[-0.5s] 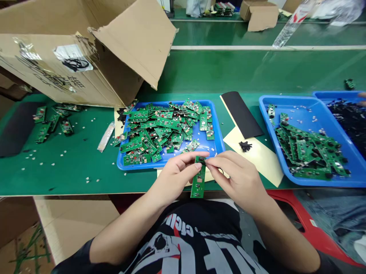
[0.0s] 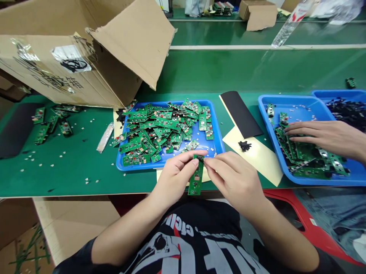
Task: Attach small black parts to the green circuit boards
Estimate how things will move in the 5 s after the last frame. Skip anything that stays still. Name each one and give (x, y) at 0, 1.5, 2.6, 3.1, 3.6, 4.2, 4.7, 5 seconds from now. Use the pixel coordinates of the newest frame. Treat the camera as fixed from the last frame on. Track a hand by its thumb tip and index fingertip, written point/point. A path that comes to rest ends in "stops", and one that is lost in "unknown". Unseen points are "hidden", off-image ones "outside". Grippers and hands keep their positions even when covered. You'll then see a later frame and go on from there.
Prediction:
green circuit board: (196, 176) (205, 159) (204, 167) (207, 168) (205, 158) (208, 166) (199, 165) (197, 162)
short black adhesive strip: (201, 158) (219, 155) (210, 169) (212, 166) (208, 156) (204, 147) (198, 147) (203, 149)
left hand: (200, 162)/(208, 154) (204, 163)/(213, 162) (198, 169)/(212, 169) (200, 169)/(215, 169) (206, 169)/(200, 149) (202, 165)/(200, 144) (193, 152)/(194, 144) (191, 152)/(196, 146)
right hand: (210, 164)/(206, 170) (262, 155)/(286, 110) (213, 167)/(216, 170) (215, 167)/(215, 174) (210, 162)/(208, 159) (212, 152)/(210, 158) (207, 152)/(205, 163) (211, 153)/(205, 154)

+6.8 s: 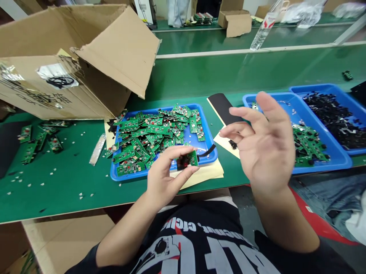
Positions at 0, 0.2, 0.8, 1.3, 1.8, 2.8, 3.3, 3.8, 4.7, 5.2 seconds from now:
green circuit board: (188, 160) (197, 162) (193, 163) (196, 166) (191, 155) (193, 158) (196, 164) (193, 165) (260, 148) (314, 138)
short black adhesive strip: (208, 151) (210, 165) (199, 164) (199, 165) (197, 160) (191, 151) (191, 152) hidden hidden hidden
left hand: (197, 168)/(195, 152) (194, 168)/(204, 163) (195, 167)/(197, 159) (199, 170)/(198, 160) (196, 164)/(189, 144) (193, 162)/(190, 144) (194, 158)/(196, 145) (191, 154)/(190, 146) (215, 157)/(214, 132) (214, 159)/(217, 149)
right hand: (248, 133)/(237, 108) (217, 143)/(205, 147) (201, 166)/(204, 166) (201, 166)/(201, 171) (200, 166)/(199, 162) (201, 154)/(195, 162) (202, 154)/(196, 164) (232, 130)/(231, 126) (267, 153)/(286, 139) (302, 139)/(307, 129)

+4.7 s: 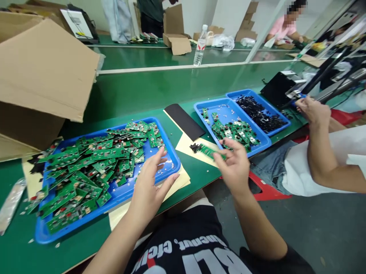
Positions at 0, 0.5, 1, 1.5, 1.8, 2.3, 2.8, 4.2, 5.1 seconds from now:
green circuit board: (210, 152) (245, 133) hidden hidden hidden hidden hidden hidden hidden
black adhesive sheet with yellow backing: (184, 122) (184, 122) (184, 122) (184, 122) (184, 122) (184, 122) (184, 125) (180, 182) (168, 222)
left hand: (174, 173)/(167, 149) (176, 173)/(177, 162) (192, 156)/(194, 147) (192, 157)/(193, 153) (189, 158)/(190, 150) (195, 155)/(195, 150) (186, 160)/(188, 158) (183, 233)/(182, 201) (147, 233)/(145, 203)
right hand: (217, 155)/(225, 141) (239, 136)/(241, 127) (196, 154)/(194, 145) (197, 153)/(197, 142) (197, 150)/(195, 147) (202, 150)/(200, 141) (190, 139)/(193, 128) (187, 214)/(186, 182) (149, 223)/(146, 231)

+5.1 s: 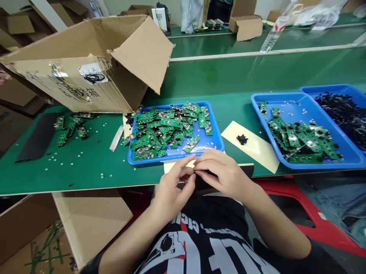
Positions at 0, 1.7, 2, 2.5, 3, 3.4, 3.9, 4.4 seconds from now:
green circuit board: (191, 144) (191, 144) (191, 144) (188, 146) (199, 164) (200, 172) (201, 166) (205, 171)
black adhesive sheet with yellow backing: (214, 174) (198, 167) stops
long black adhesive strip: hidden hidden hidden (248, 189) (211, 161) (206, 163) (216, 162) (210, 159)
left hand: (194, 177)/(196, 156) (198, 183)/(193, 164) (191, 162)/(191, 155) (187, 149)/(187, 145) (194, 156)/(199, 155) (201, 170)/(204, 165) (204, 162)/(203, 161) (211, 166)/(212, 156)

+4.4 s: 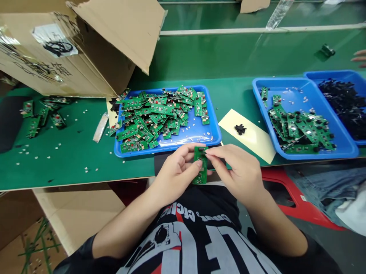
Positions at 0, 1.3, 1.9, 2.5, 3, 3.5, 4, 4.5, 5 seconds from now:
green circuit board: (200, 166) (198, 163) (200, 173) (194, 158) (196, 158) (198, 158) (183, 148) (192, 150) (194, 151)
long black adhesive strip: (206, 153) (217, 156) (210, 157) (250, 165) (228, 166) (205, 167) (206, 160) (214, 165) (216, 165)
left hand: (208, 162)/(208, 149) (200, 152)/(198, 157) (207, 159)/(201, 166) (202, 168)/(203, 145) (197, 162)/(209, 161) (188, 157)/(192, 162) (184, 151)/(186, 147) (187, 148)/(192, 146) (195, 153)/(191, 146)
right hand: (212, 157)/(205, 159) (208, 150)/(206, 137) (217, 156)/(210, 163) unknown

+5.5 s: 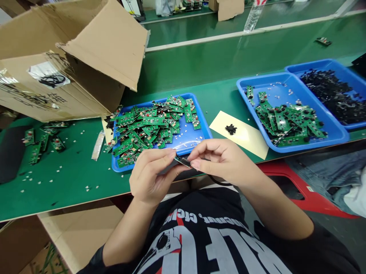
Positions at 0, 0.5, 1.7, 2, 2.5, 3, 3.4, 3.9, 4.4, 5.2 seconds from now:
green circuit board: (181, 161) (184, 162) (182, 175) (179, 173) (179, 176) (192, 160) (189, 159) (182, 159) (178, 162) (188, 170)
long black adhesive strip: (210, 177) (190, 168) (185, 155) (191, 155) (191, 161) (245, 154) (195, 158) (197, 165) (202, 161) (191, 167)
left hand: (187, 164)/(177, 158) (192, 178)/(185, 161) (177, 171)/(186, 163) (181, 161)/(188, 175) (192, 166)/(193, 179) (188, 163)/(191, 156) (181, 161)/(183, 164) (178, 163)/(186, 167) (174, 168)/(181, 174) (187, 170)/(185, 170)
right hand: (190, 168)/(190, 164) (190, 162)/(186, 169) (197, 153)/(193, 162) (200, 153)/(194, 160) (197, 164)/(187, 167) (221, 161)/(207, 146) (199, 163)/(193, 164) (202, 171)/(199, 182) (197, 165)/(195, 170) (195, 170)/(185, 169)

